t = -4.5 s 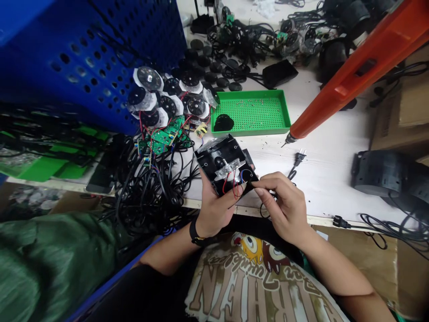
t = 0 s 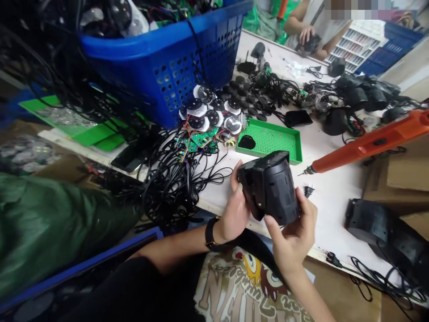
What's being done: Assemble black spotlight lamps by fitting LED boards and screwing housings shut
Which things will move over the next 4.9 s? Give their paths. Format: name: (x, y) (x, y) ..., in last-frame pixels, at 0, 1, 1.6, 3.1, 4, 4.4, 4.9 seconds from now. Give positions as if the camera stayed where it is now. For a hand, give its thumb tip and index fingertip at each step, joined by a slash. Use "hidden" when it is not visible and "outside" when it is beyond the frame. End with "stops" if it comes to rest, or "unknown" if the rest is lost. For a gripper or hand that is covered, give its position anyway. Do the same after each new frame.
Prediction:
black lamp housing half with LED board and power cord: (249, 188) (252, 184) (251, 186) (245, 177) (252, 186) (252, 192) (249, 189)
black lamp housing cover with bracket: (276, 188) (313, 185) (280, 189) (259, 180) (268, 186) (271, 189) (263, 185)
left hand: (241, 183)/(242, 161) (235, 169)/(252, 163) (235, 175)/(246, 161) (267, 190)/(256, 170) (271, 203)/(252, 172) (278, 210)/(246, 168) (273, 204)/(244, 168)
right hand: (265, 214)/(300, 189) (303, 216)/(303, 189) (268, 219)/(298, 193) (249, 208)/(279, 178) (261, 218)/(286, 190) (268, 217)/(293, 192) (262, 214)/(281, 185)

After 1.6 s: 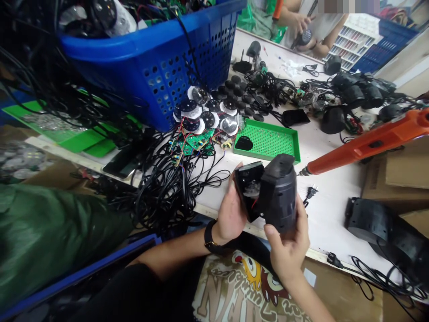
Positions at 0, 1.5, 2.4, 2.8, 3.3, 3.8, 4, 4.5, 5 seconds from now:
black lamp housing half with LED board and power cord: (249, 190) (243, 180) (250, 190) (251, 196) (247, 192) (245, 184) stops
black lamp housing cover with bracket: (279, 192) (257, 183) (267, 190) (270, 192) (262, 188) (258, 181) (262, 183) stops
left hand: (232, 180)/(244, 164) (266, 193)/(254, 172) (270, 207)/(250, 175) (278, 215)/(244, 171) (272, 208)/(241, 171) (264, 185)/(254, 170) (266, 186)/(253, 169) (271, 189)/(251, 170) (267, 187)/(256, 168)
right hand: (268, 223)/(297, 195) (248, 212)/(278, 181) (260, 223)/(286, 193) (267, 221)/(292, 195) (262, 217)/(280, 188) (265, 211)/(274, 186) (258, 215)/(277, 182) (259, 215)/(286, 189) (265, 210)/(279, 188)

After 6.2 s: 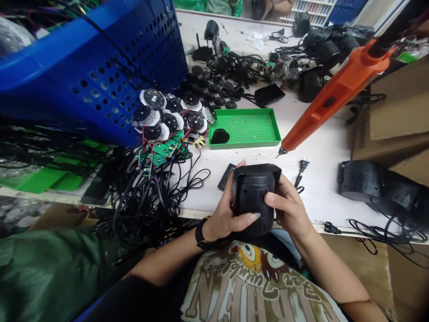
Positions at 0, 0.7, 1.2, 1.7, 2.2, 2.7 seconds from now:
black lamp housing half with LED board and power cord: (249, 206) (231, 188) (235, 196) (238, 192) (237, 188) (223, 190)
black lamp housing cover with bracket: (255, 197) (248, 182) (260, 191) (264, 184) (254, 184) (235, 183)
left hand: (258, 215)/(245, 163) (232, 191)/(224, 163) (243, 210)/(230, 167) (236, 190)/(228, 165) (234, 183)/(227, 162) (244, 193)/(238, 176)
right hand: (263, 191)/(258, 172) (245, 217)/(263, 167) (266, 217)/(272, 180) (267, 203)/(267, 175) (257, 203)/(259, 172) (234, 218)/(253, 168)

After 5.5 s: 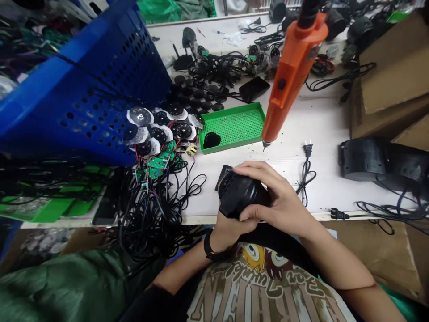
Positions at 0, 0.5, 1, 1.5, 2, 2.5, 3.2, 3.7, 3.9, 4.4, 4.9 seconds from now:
black lamp housing half with LED board and power cord: (238, 202) (232, 201) (237, 196) (241, 200) (238, 199) (224, 183) (227, 185) (228, 183) (232, 186) (229, 190) (230, 191)
black lamp housing cover with bracket: (243, 191) (243, 197) (248, 194) (253, 197) (250, 196) (223, 171) (226, 172) (227, 170) (231, 172) (229, 176) (229, 177)
right hand: (238, 211)/(233, 170) (267, 222)/(269, 204) (275, 180)/(276, 175) (253, 211)/(241, 173) (248, 203)/(241, 173) (262, 169)/(250, 159) (238, 190)/(244, 177) (228, 203)/(246, 162) (233, 202)/(251, 163) (232, 205)/(250, 170) (234, 206)/(248, 173)

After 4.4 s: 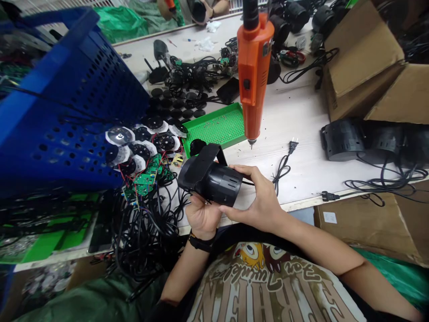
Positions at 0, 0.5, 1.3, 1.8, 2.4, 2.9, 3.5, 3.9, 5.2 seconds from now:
black lamp housing half with LED board and power cord: (217, 193) (217, 194) (221, 195) (227, 195) (227, 196) (226, 194) (225, 195) (213, 204) (215, 194)
black lamp housing cover with bracket: (214, 180) (214, 180) (229, 182) (233, 183) (232, 184) (231, 183) (229, 185) (222, 193) (221, 185)
left hand: (189, 193)/(200, 175) (192, 195)/(199, 175) (217, 208)/(210, 172) (224, 217)/(207, 170) (227, 217)/(209, 170) (229, 211)/(210, 170) (237, 212)/(210, 172) (234, 206)/(202, 177) (220, 195)/(210, 176)
right hand: (221, 207)/(232, 171) (223, 208)/(231, 174) (237, 211)/(240, 171) (243, 212)/(248, 168) (238, 220)/(243, 175) (238, 214)/(240, 174) (238, 211)/(237, 175) (237, 196)/(235, 178) (247, 155)/(228, 170)

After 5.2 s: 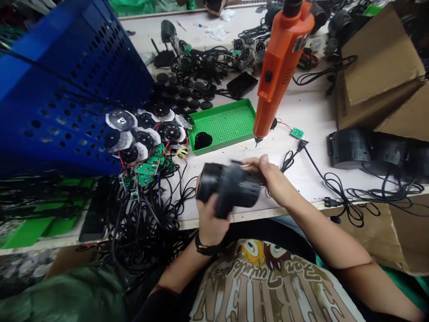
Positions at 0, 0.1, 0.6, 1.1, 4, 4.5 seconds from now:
black lamp housing half with LED board and power cord: (225, 191) (222, 185) (218, 187) (222, 191) (244, 218) (249, 226)
black lamp housing cover with bracket: (231, 182) (220, 172) (218, 175) (222, 179) (251, 206) (256, 216)
left hand: (232, 193)/(220, 172) (204, 173)/(209, 166) (191, 168)/(202, 163) (198, 178)/(206, 171) (266, 229)/(246, 194) unknown
right hand: (263, 155)/(238, 168) (267, 156)/(246, 156) (247, 176)/(246, 175) (254, 179)/(251, 178) (324, 242)/(247, 203) (296, 227)/(241, 199)

